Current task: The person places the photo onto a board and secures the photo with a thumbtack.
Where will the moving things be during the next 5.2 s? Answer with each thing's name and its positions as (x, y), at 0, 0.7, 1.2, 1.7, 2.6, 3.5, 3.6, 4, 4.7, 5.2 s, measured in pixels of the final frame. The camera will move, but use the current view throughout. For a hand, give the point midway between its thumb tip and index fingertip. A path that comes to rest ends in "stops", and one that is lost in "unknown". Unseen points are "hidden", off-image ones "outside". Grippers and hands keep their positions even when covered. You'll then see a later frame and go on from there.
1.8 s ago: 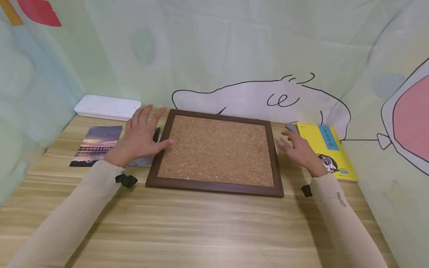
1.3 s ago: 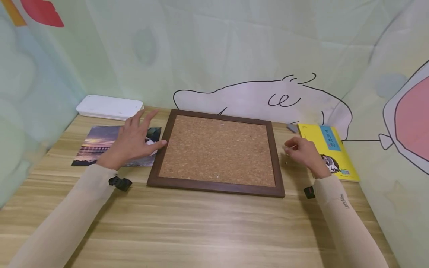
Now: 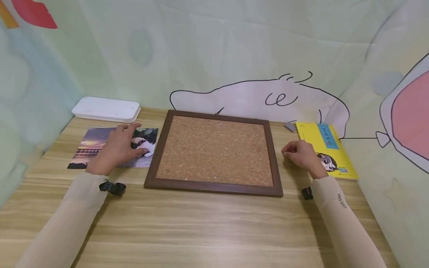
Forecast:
cat photo: (139, 147) (138, 147) (133, 146) (134, 140) (160, 138) (187, 142) stops
small thumbtack: (284, 154) (284, 153) (287, 152) (286, 146) (272, 140) (257, 140) (256, 139) (249, 137) (235, 133) (220, 132)
left hand: (138, 137) (131, 136) (122, 133) (122, 125) (146, 124) (174, 128) (173, 130) (176, 132) stops
right hand: (274, 152) (276, 153) (279, 149) (277, 145) (264, 139) (249, 139) (248, 140) (242, 137) (227, 133) (213, 133)

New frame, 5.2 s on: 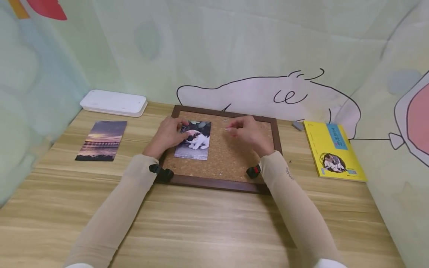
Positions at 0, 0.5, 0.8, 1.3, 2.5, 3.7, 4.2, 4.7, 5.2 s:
small thumbtack: (226, 130) (211, 128) (206, 126) (199, 126) stops
left hand: (181, 130) (182, 129) (181, 130) (181, 129) (181, 130) (182, 129) (162, 125) (118, 120) (89, 129)
right hand: (219, 129) (205, 128) (199, 127) (191, 127) (191, 127) (193, 125) (218, 126) (244, 133) (261, 142)

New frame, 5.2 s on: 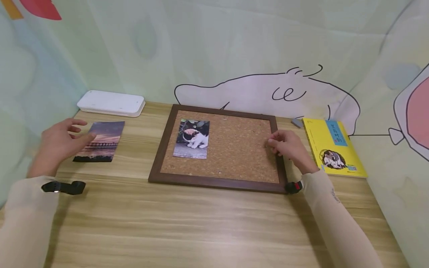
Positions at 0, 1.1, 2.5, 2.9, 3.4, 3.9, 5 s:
sunset bridge photo: (101, 141) (102, 141) (121, 120) (149, 118) (177, 121) (202, 127) (235, 137)
small thumbtack: hidden (288, 158) (288, 149) (287, 146) (285, 143) (282, 140) (274, 139)
left hand: (86, 130) (83, 141) (111, 123) (136, 120) (164, 121) (189, 125) (223, 135)
right hand: (260, 140) (279, 158) (279, 149) (278, 146) (277, 143) (273, 139) (265, 139)

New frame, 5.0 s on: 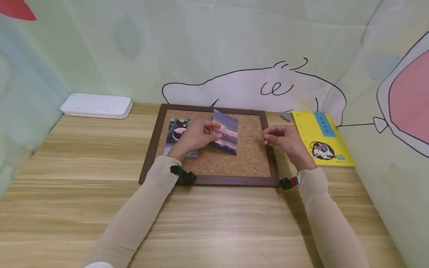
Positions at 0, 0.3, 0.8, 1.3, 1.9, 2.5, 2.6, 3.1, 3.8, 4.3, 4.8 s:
sunset bridge photo: (224, 133) (230, 135) (235, 137) stops
small thumbtack: (263, 134) (262, 133) (260, 131) (247, 124) (237, 126) stops
left hand: (213, 132) (218, 134) (222, 139) stops
right hand: (256, 134) (254, 133) (252, 130) (239, 125) (229, 127) stops

